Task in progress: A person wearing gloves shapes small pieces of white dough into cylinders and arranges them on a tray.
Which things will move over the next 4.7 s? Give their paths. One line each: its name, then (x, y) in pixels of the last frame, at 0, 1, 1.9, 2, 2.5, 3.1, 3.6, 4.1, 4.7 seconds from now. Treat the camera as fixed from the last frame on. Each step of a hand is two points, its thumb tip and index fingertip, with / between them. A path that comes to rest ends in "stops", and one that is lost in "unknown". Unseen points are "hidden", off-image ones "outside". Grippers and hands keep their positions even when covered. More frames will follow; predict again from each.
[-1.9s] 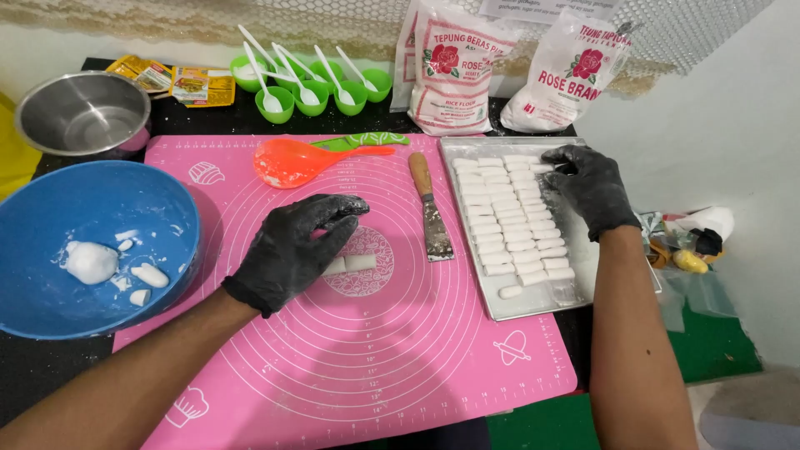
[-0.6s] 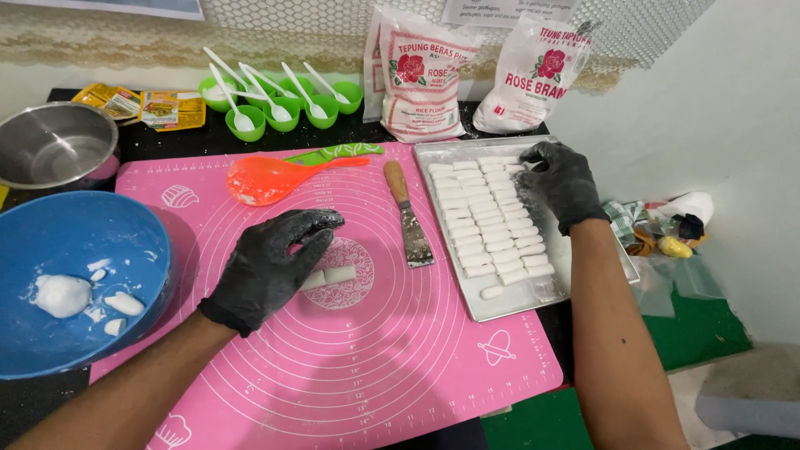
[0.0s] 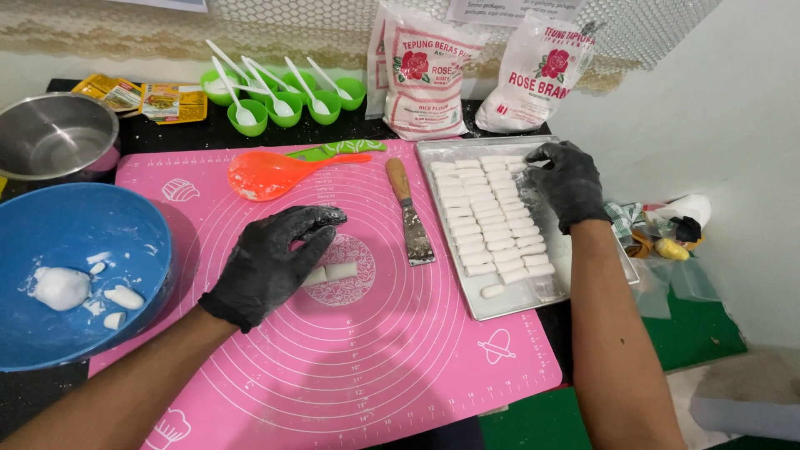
wooden-handled metal scraper: (408, 210) (408, 210) (408, 210) (408, 210) (373, 233) (368, 177) (354, 181) (346, 185) (344, 184)
white dough cylinder: (518, 166) (514, 168) (487, 179) stops
left hand: (347, 248)/(339, 228) (342, 241)/(336, 228) (335, 224)/(330, 210) (333, 225)/(330, 209) (328, 224)/(327, 205) (342, 239)/(344, 217) (341, 240)/(338, 226) (334, 233)/(329, 205) (342, 235)/(334, 208)
right hand: (530, 170)/(530, 160) (516, 169)/(512, 160) (504, 147)/(508, 133) (453, 173)/(448, 159) (369, 232)/(363, 200) (356, 179)/(373, 166) (354, 203)/(361, 178) (344, 208)/(352, 182) (345, 208)/(349, 187)

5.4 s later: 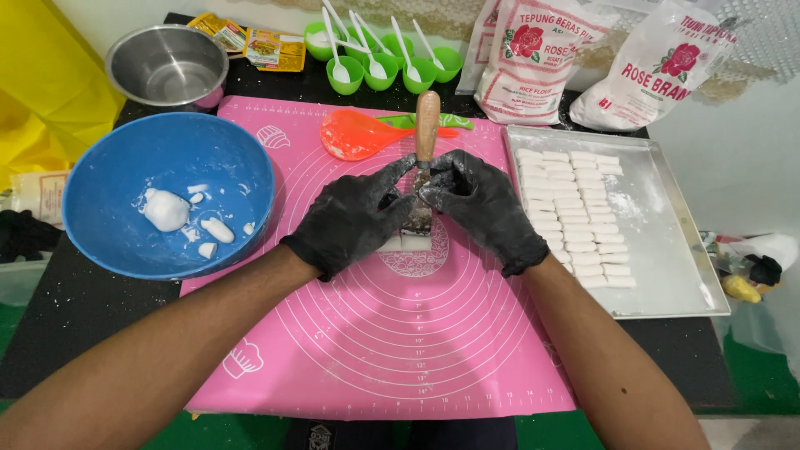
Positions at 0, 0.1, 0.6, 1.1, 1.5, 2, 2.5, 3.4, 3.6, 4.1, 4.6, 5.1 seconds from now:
wooden-handled metal scraper: (422, 165) (423, 164) (422, 167) (422, 170) (422, 173) (421, 178) (418, 187) (445, 163) (475, 133) (483, 133) (473, 151) (484, 118)
white dough cylinder: (416, 244) (416, 244) (416, 244) (416, 244) (417, 249) (417, 256) (418, 265) (425, 247) (423, 203) (419, 186) stops
left hand: (420, 203)/(406, 173) (424, 206)/(408, 176) (417, 205)/(406, 172) (407, 208)/(405, 192) (402, 209)/(400, 192) (408, 204)/(400, 202) (409, 204)/(400, 196) (421, 184)/(423, 179) (415, 233)/(418, 178) (419, 189)/(410, 168) (411, 161)/(424, 181) (410, 165)/(425, 183)
right hand: (422, 194)/(426, 176) (425, 192)/(428, 174) (426, 193)/(425, 185) (423, 199)/(422, 191) (425, 201)/(423, 189) (422, 207)/(423, 194) (421, 218)/(420, 203) (441, 189)/(440, 179) (462, 158)/(468, 151) (466, 159)/(479, 153) (455, 167)/(487, 155) (475, 146)/(482, 143)

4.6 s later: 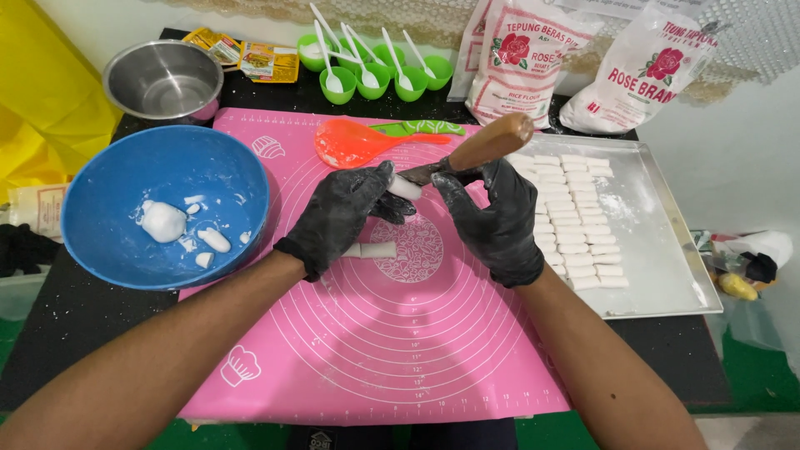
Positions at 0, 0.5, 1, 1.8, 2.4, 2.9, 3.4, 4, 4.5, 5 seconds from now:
wooden-handled metal scraper: (460, 157) (470, 125) (463, 175) (471, 146) stops
white dough cylinder: (404, 188) (405, 190) (403, 171) (409, 170) (417, 181) (415, 178) (416, 178) (420, 177) (422, 185) (416, 181)
left hand: (399, 169)/(413, 188) (397, 173)/(414, 190) (397, 168)/(409, 171) (411, 170)/(417, 176) (411, 185)/(411, 183) (410, 178)/(413, 178) (406, 185)/(411, 186) (409, 179)/(416, 189) (407, 186)/(424, 193) (398, 166)/(415, 185)
right hand: (444, 174)/(475, 162) (462, 153)/(469, 150) (472, 187)/(471, 180) (405, 191)/(419, 147) (413, 193)/(420, 162) (411, 195)/(425, 160) (411, 188)/(420, 159) (404, 187)/(417, 158) (403, 196)/(414, 168) (399, 199)/(415, 158)

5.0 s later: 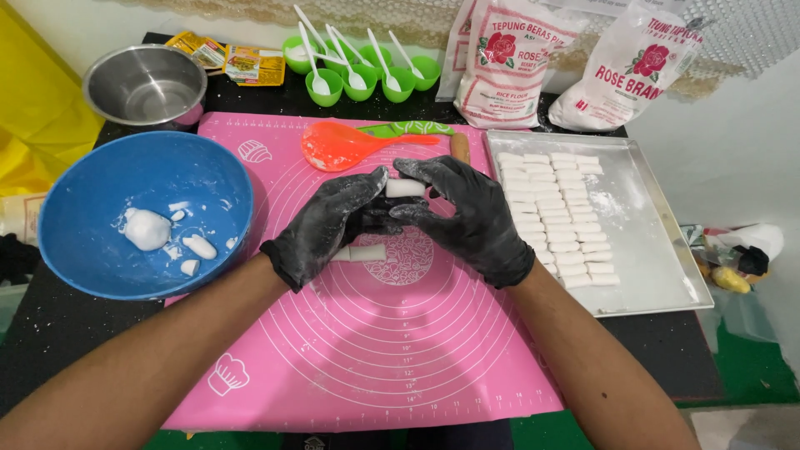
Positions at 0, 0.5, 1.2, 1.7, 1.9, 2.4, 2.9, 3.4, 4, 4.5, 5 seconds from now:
right hand: (390, 205)/(404, 163) (401, 202)/(413, 160) (389, 205)/(402, 165) (395, 205)/(408, 166) (405, 196)/(412, 169) (406, 190)/(413, 166) (403, 204)/(406, 177) (398, 201)/(406, 168) (400, 209)/(404, 179) (402, 199)/(403, 173) (405, 194)/(410, 167)

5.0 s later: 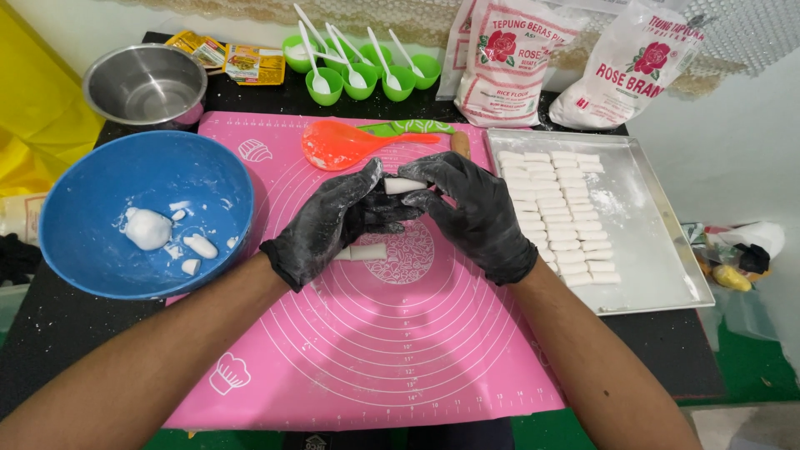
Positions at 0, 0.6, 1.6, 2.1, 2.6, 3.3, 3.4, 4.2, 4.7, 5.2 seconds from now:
left hand: (379, 167)/(418, 187) (374, 158)/(414, 177) (369, 165)/(414, 183) (370, 170)/(415, 189) (374, 170)/(416, 193) (375, 168)/(413, 189) (385, 170)/(412, 191) (393, 234)/(390, 182) (368, 161)/(407, 188) (375, 170)/(410, 197)
right hand: (406, 192)/(411, 166) (410, 188)/(417, 162) (409, 191)/(416, 166) (403, 195)/(413, 167) (397, 206)/(407, 171) (411, 196)/(412, 170) (408, 197)/(411, 171) (404, 193)/(409, 170) (401, 198)/(412, 169) (403, 204)/(407, 177)

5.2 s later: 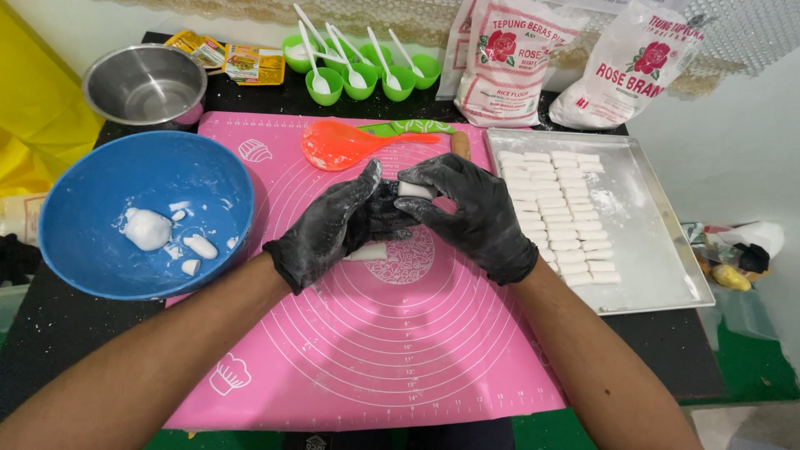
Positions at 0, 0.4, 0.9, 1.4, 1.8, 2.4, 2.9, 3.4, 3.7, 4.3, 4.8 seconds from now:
white dough cylinder: (416, 190) (410, 188) (407, 182) (406, 183) (408, 182) (409, 183) (420, 177) (618, 150) (608, 168) (601, 175) (598, 175)
left hand: (376, 168)/(410, 194) (374, 161)/(417, 192) (396, 193)/(407, 183) (389, 183)/(409, 181) (384, 177)/(416, 183) (383, 172)/(417, 188) (392, 182)/(395, 164) (391, 250)/(406, 193) (394, 248)/(406, 190) (390, 250)/(412, 186) (380, 238)/(413, 198)
right hand: (403, 201)/(407, 175) (403, 203)/(410, 168) (413, 189)/(416, 165) (409, 194)/(415, 163) (402, 203)/(412, 160) (414, 193)/(414, 168) (412, 187)/(416, 161) (611, 156)/(616, 138) (604, 176)/(607, 155) (596, 184)/(601, 168) (599, 184)/(599, 166)

